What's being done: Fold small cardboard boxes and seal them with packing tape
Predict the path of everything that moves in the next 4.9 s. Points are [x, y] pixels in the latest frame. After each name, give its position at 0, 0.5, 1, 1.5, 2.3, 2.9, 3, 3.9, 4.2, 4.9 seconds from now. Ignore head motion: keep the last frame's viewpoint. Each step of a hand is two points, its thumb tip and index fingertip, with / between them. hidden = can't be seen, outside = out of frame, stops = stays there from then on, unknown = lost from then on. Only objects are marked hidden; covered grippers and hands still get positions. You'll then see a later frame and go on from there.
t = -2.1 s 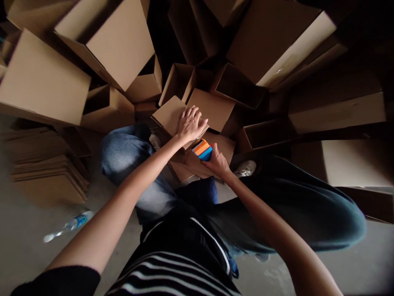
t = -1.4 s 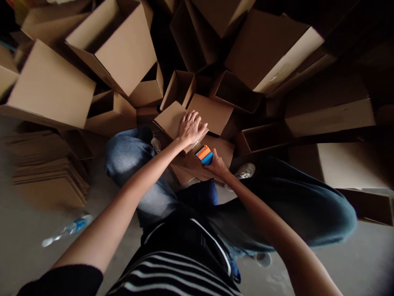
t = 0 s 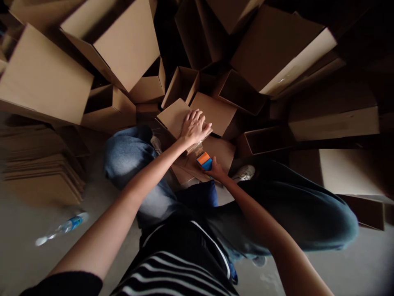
orange and blue tape dispenser: [206, 162] [201, 157] stops
left hand: [211, 123]/[208, 121] [211, 124]/[208, 121] [211, 123]/[207, 122] [211, 124]/[208, 122] [211, 124]/[206, 121] [212, 123]/[208, 121] [212, 123]/[208, 121] [217, 132]/[205, 113] [206, 146]/[209, 117] [209, 137]/[205, 120]
right hand: [203, 171]/[209, 162] [200, 166]/[205, 157] [199, 165]/[203, 155] [201, 167]/[206, 156] [201, 163]/[207, 151] stops

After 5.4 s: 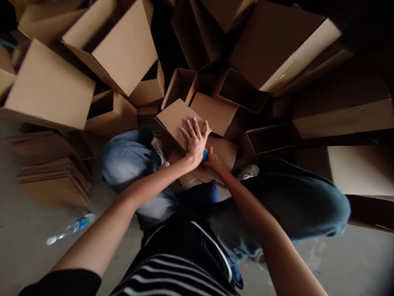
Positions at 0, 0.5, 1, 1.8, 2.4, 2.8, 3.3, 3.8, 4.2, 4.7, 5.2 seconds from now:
left hand: [212, 138]/[207, 120] [201, 137]/[203, 124] [202, 138]/[204, 123] [205, 138]/[208, 123] [206, 141]/[212, 127] stops

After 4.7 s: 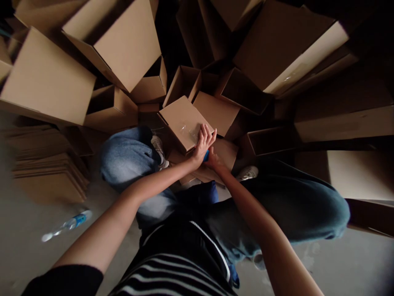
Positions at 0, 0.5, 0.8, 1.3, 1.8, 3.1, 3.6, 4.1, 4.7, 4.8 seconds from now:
left hand: [209, 141]/[216, 128] [209, 141]/[216, 128] [209, 142]/[217, 128] [210, 142]/[216, 129] [210, 143]/[215, 130] [214, 145]/[215, 131] [210, 144]/[215, 132] [206, 145]/[215, 132] [201, 143]/[206, 111] [200, 144]/[206, 113]

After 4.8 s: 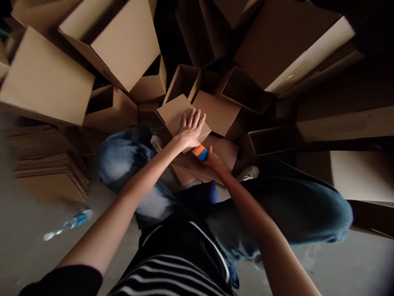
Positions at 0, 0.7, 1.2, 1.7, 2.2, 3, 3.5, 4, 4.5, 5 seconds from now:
left hand: [200, 144]/[205, 112] [206, 140]/[205, 114] [199, 146]/[205, 114] [201, 145]/[207, 114] [205, 143]/[207, 115] [209, 139]/[208, 115] [199, 141]/[208, 115] stops

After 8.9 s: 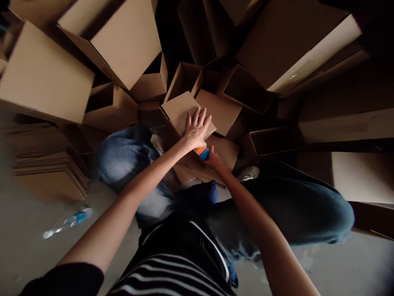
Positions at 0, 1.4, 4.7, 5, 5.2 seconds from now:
orange and blue tape dispenser: [203, 153] [204, 153] [227, 160] [223, 160] [217, 155]
small brown cardboard box: [188, 121] [189, 121] hidden [202, 149] [200, 147]
right hand: [201, 161]/[209, 149] [201, 161]/[210, 148] [225, 171]/[230, 154] [218, 171]/[226, 154] [206, 159]/[220, 147]

